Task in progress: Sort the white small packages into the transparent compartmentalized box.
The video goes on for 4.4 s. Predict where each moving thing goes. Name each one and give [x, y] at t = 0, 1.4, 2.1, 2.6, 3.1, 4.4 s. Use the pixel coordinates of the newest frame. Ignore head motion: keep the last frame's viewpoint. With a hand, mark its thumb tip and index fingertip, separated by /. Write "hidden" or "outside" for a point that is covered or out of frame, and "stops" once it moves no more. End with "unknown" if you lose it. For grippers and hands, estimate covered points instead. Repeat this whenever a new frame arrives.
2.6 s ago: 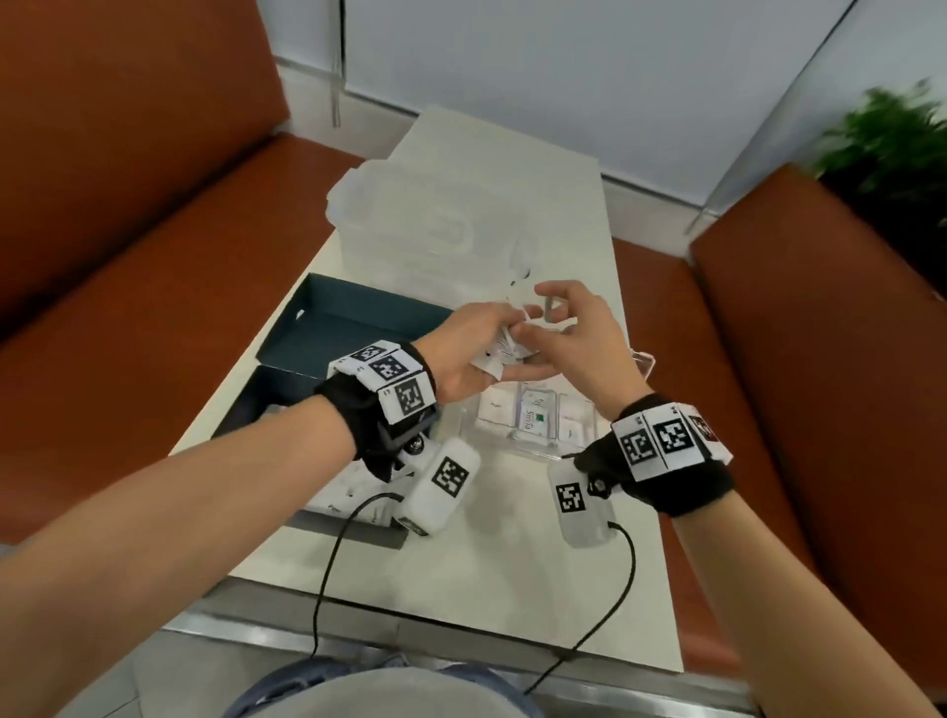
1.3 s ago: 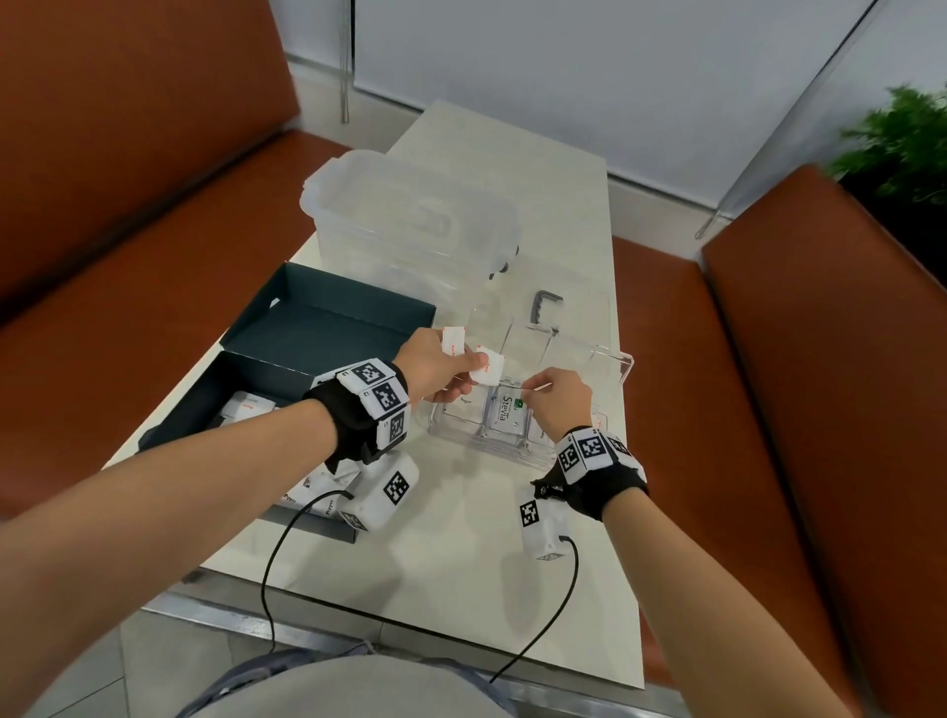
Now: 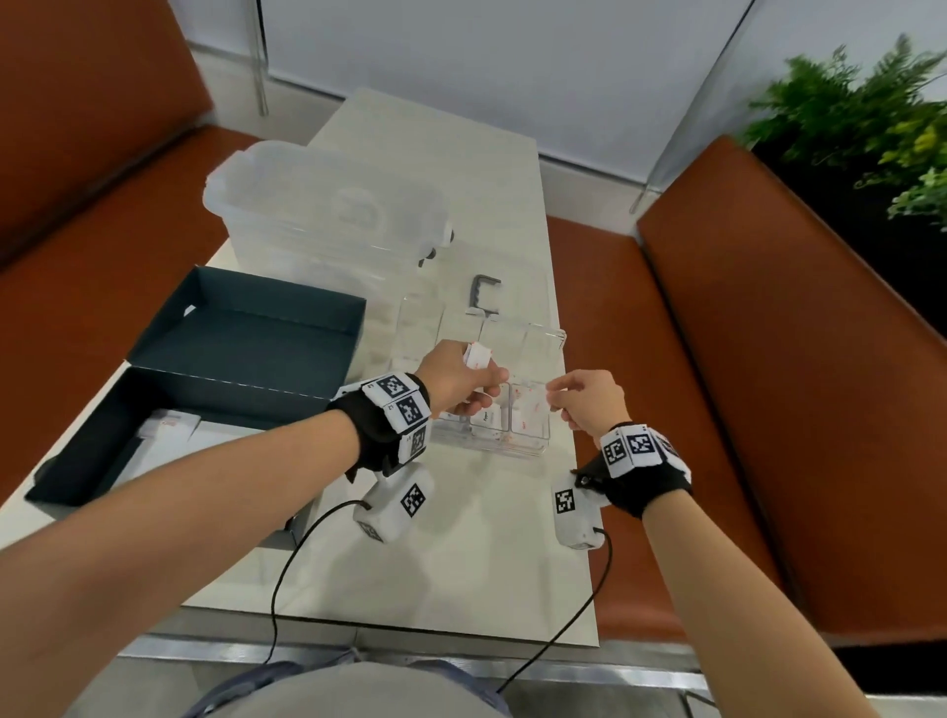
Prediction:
bunch of small white packets: [476, 357] [454, 372] [422, 390] [441, 371] [477, 375] [425, 328]
left hand: [506, 374]/[497, 376] [488, 380]/[489, 378] [463, 370]/[466, 378] [455, 307]/[480, 352] [486, 343]/[504, 357] [433, 337]/[432, 325]
right hand: [553, 394]/[548, 392] [518, 357]/[515, 352] [542, 399]/[531, 398] [536, 383]/[527, 385] [485, 378]/[489, 358] [465, 372]/[465, 366]

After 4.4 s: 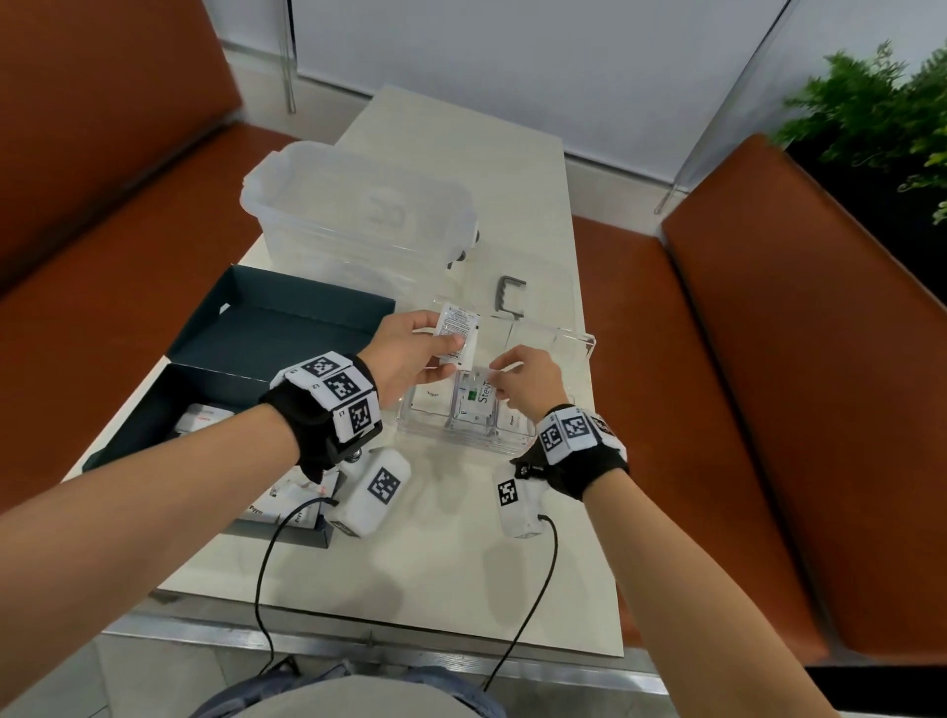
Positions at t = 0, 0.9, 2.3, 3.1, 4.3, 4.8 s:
bunch of small white packets: [456, 332] [463, 335] [466, 363] [441, 346] [564, 377] [513, 413]
left hand: [464, 341]/[463, 328] [468, 348]/[456, 330] [479, 371]/[469, 362] [436, 325]/[456, 341] [566, 407]/[564, 373] [491, 372]/[491, 362]
right hand: [493, 376]/[493, 370] [478, 408]/[472, 398] [488, 353]/[495, 341] [491, 390]/[482, 383] [582, 364]/[579, 360] [525, 397]/[516, 397]

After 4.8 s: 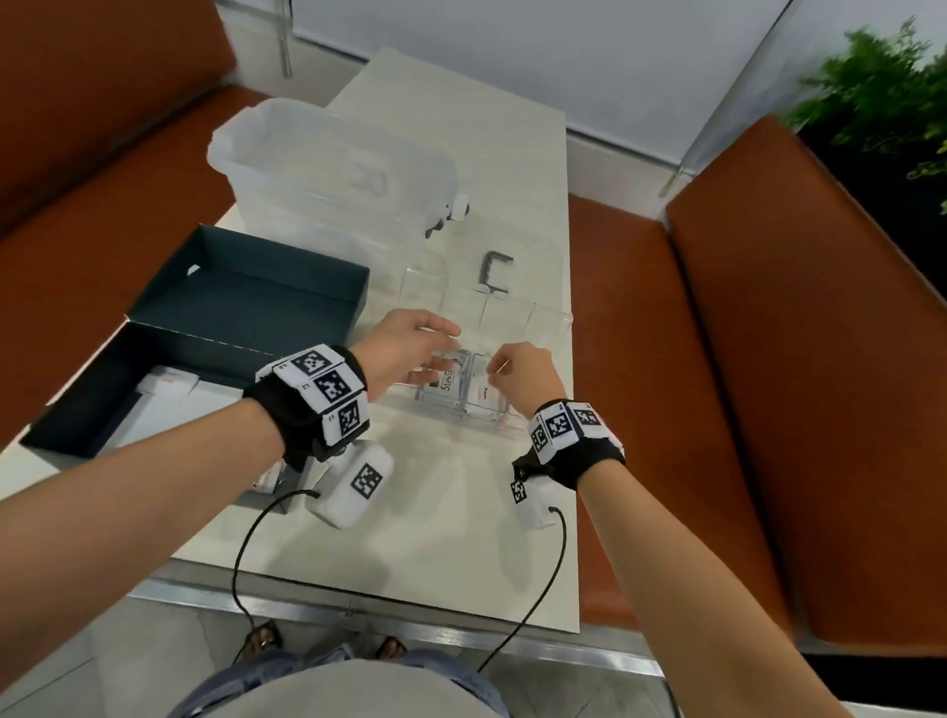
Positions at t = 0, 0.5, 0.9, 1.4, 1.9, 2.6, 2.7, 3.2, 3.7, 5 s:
bunch of small white packets: hidden hidden hidden hidden hidden hidden hidden hidden [195, 429] [213, 358]
left hand: [457, 344]/[459, 334] [444, 345]/[449, 337] [370, 298]/[379, 292] [136, 356]/[130, 311] [106, 366]/[123, 368] [99, 365]/[116, 365] [97, 368]/[115, 367] [110, 373]/[120, 365] [108, 372]/[117, 368] [104, 268]/[100, 233]
right hand: [496, 373]/[488, 372] [500, 384]/[490, 381] [415, 294]/[414, 274] [218, 421]/[209, 388] [209, 429]/[150, 373] [202, 427]/[141, 379] [201, 429]/[146, 382] [209, 476]/[233, 442] [190, 446]/[190, 435] [221, 349]/[230, 347]

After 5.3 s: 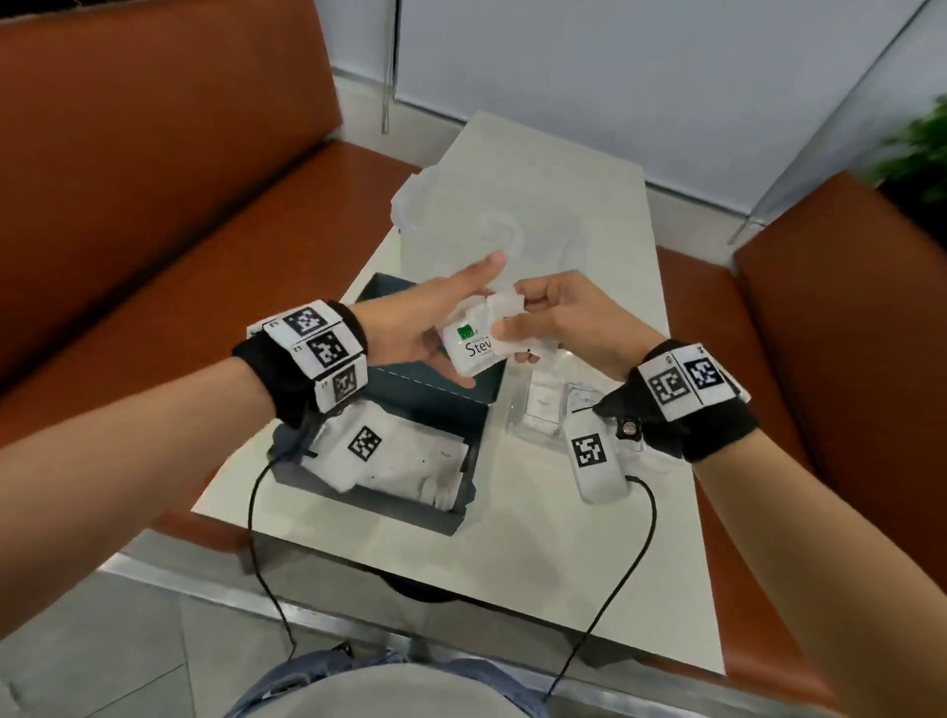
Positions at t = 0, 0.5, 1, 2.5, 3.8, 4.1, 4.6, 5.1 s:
bunch of small white packets: [481, 338] [575, 347] [577, 343] [598, 347] [610, 380] [611, 372] [596, 365] [545, 364]
left hand: [506, 257]/[524, 313] [599, 346]/[600, 347] [596, 350]/[582, 340] [625, 366]/[614, 360] [618, 341]/[638, 372] [617, 343]/[641, 365] [624, 364]/[618, 362] [565, 349]/[571, 359]
right hand: [496, 332]/[490, 324] [604, 337]/[600, 335] [645, 347]/[642, 331] [629, 364]/[624, 347] [665, 436]/[657, 437] [669, 377]/[657, 376] [640, 372]/[650, 370] [625, 372]/[619, 369]

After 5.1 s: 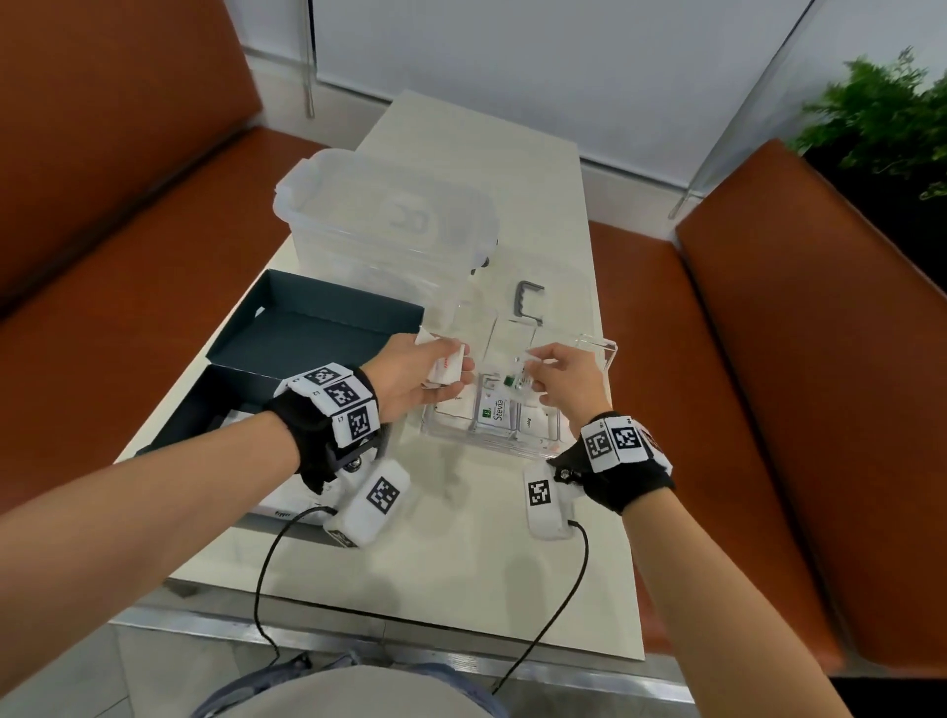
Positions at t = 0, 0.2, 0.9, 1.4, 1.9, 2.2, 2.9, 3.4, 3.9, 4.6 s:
bunch of small white packets: [441, 360] [438, 358] [454, 361] [457, 356] [474, 343] [483, 352] [494, 370] [492, 365] [511, 332] [471, 375]
white Stevia packet with green logo: [518, 376] [500, 400] [490, 399] [494, 407] stops
small white packet with orange print: hidden hidden [457, 359] [467, 356] [535, 357] [581, 404] [574, 420] [578, 420] hidden hidden
left hand: [461, 342]/[468, 352] [455, 340]/[464, 350] [460, 319]/[476, 349] [457, 322]/[479, 346] [503, 358]/[507, 347] [508, 359]/[517, 355] [508, 320]/[524, 358] [499, 319]/[525, 358] [518, 304]/[525, 337] [437, 377]/[442, 382]
right hand: [530, 361]/[525, 357] [512, 383]/[511, 378] [505, 391]/[501, 386] [511, 333]/[504, 334] [550, 342]/[547, 339] [600, 393]/[594, 390] [572, 434]/[572, 426] [582, 422]/[575, 421] [513, 306]/[514, 311] [492, 359]/[486, 358]

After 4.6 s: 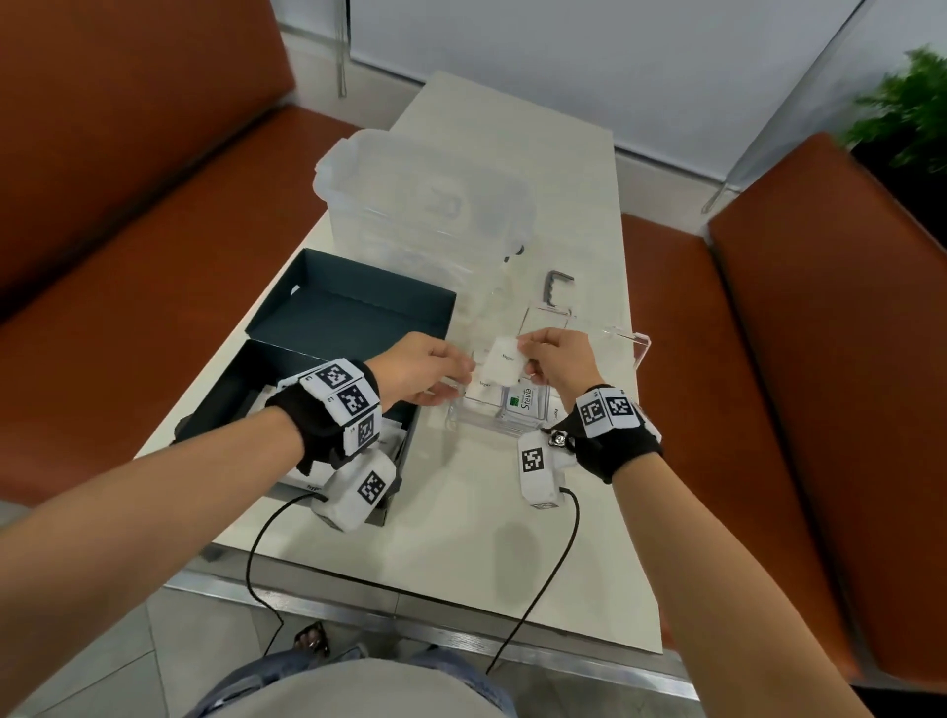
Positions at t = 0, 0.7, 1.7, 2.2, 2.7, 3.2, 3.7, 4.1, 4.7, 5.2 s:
bunch of small white packets: [502, 363] [482, 388] hidden hidden hidden hidden hidden hidden hidden hidden
bunch of small white packets: hidden hidden hidden hidden [339, 455] [363, 337] [476, 338] [511, 350] [492, 353] [499, 369]
small white sachet: hidden hidden hidden hidden hidden hidden hidden [583, 363] [570, 410] [564, 406]
left hand: [470, 363]/[474, 368] [447, 350]/[461, 353] [228, 395]/[263, 364] [211, 395]/[250, 381] [208, 395]/[251, 388] [326, 275]/[343, 271] [509, 326]/[514, 325] [549, 337]/[543, 353] [527, 340]/[523, 356] [524, 330]/[530, 353]
right hand: [524, 348]/[518, 347] [498, 383]/[488, 380] [393, 475]/[323, 432] [361, 491]/[345, 454] [328, 466]/[349, 453] [361, 331]/[358, 321] [502, 341]/[513, 309] [598, 370]/[594, 370] [566, 415]/[573, 411] [560, 424]/[559, 419]

